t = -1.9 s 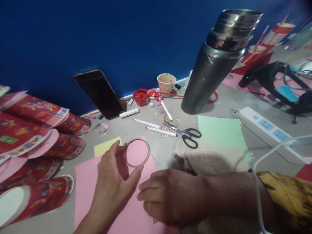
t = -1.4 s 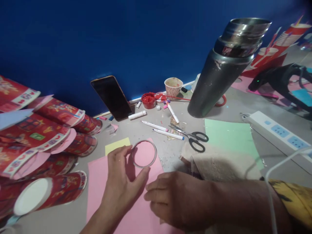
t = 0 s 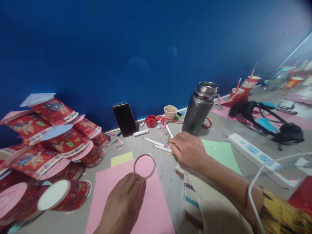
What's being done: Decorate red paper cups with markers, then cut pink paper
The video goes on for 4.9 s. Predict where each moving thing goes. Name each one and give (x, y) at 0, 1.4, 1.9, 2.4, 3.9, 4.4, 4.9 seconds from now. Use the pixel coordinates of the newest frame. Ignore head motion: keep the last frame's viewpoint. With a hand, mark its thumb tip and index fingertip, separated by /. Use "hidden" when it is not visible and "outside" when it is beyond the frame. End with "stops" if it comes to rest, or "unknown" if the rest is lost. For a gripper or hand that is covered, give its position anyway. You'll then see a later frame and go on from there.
white marker with red print: (169, 131) (150, 156) (164, 130) (162, 131) (146, 161) (147, 160) (143, 152)
right hand: (171, 143)/(173, 146) (147, 154)/(148, 156) (163, 125)/(164, 130) (162, 129)/(163, 130) (144, 159)/(147, 162) (145, 157)/(150, 161) (143, 152)/(146, 152)

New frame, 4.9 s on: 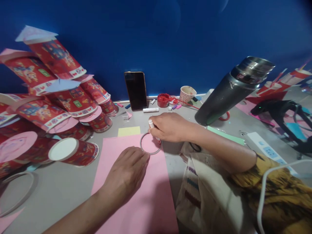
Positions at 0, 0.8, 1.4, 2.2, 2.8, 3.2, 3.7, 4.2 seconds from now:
thin tape ring: (151, 143) (151, 143) (151, 143) (151, 143) (150, 142) (138, 136) (120, 127) (132, 122)
white marker with red print: (153, 129) (148, 141) (149, 142) (181, 118) (181, 108) (181, 112) stops
left hand: (146, 160)/(152, 161) (145, 161)/(151, 166) (145, 162)/(151, 165) (143, 155)/(146, 152) (150, 150)/(141, 129) (140, 142)/(126, 126) (115, 134)/(109, 122) (126, 116)/(131, 121)
right hand: (152, 128)/(154, 129) (150, 139)/(149, 140) (147, 145)/(144, 148) (180, 120)/(176, 117) (182, 119)/(180, 114) (180, 121)/(179, 119) (179, 125)/(178, 127) (173, 135)/(178, 133)

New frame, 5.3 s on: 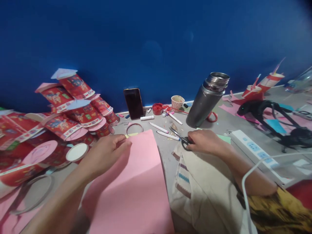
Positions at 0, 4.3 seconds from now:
black-handled scissors: (182, 139) (172, 150)
left hand: (131, 140)/(118, 151) (130, 138)/(127, 148)
right hand: (189, 145)/(192, 144) (168, 165)/(179, 160)

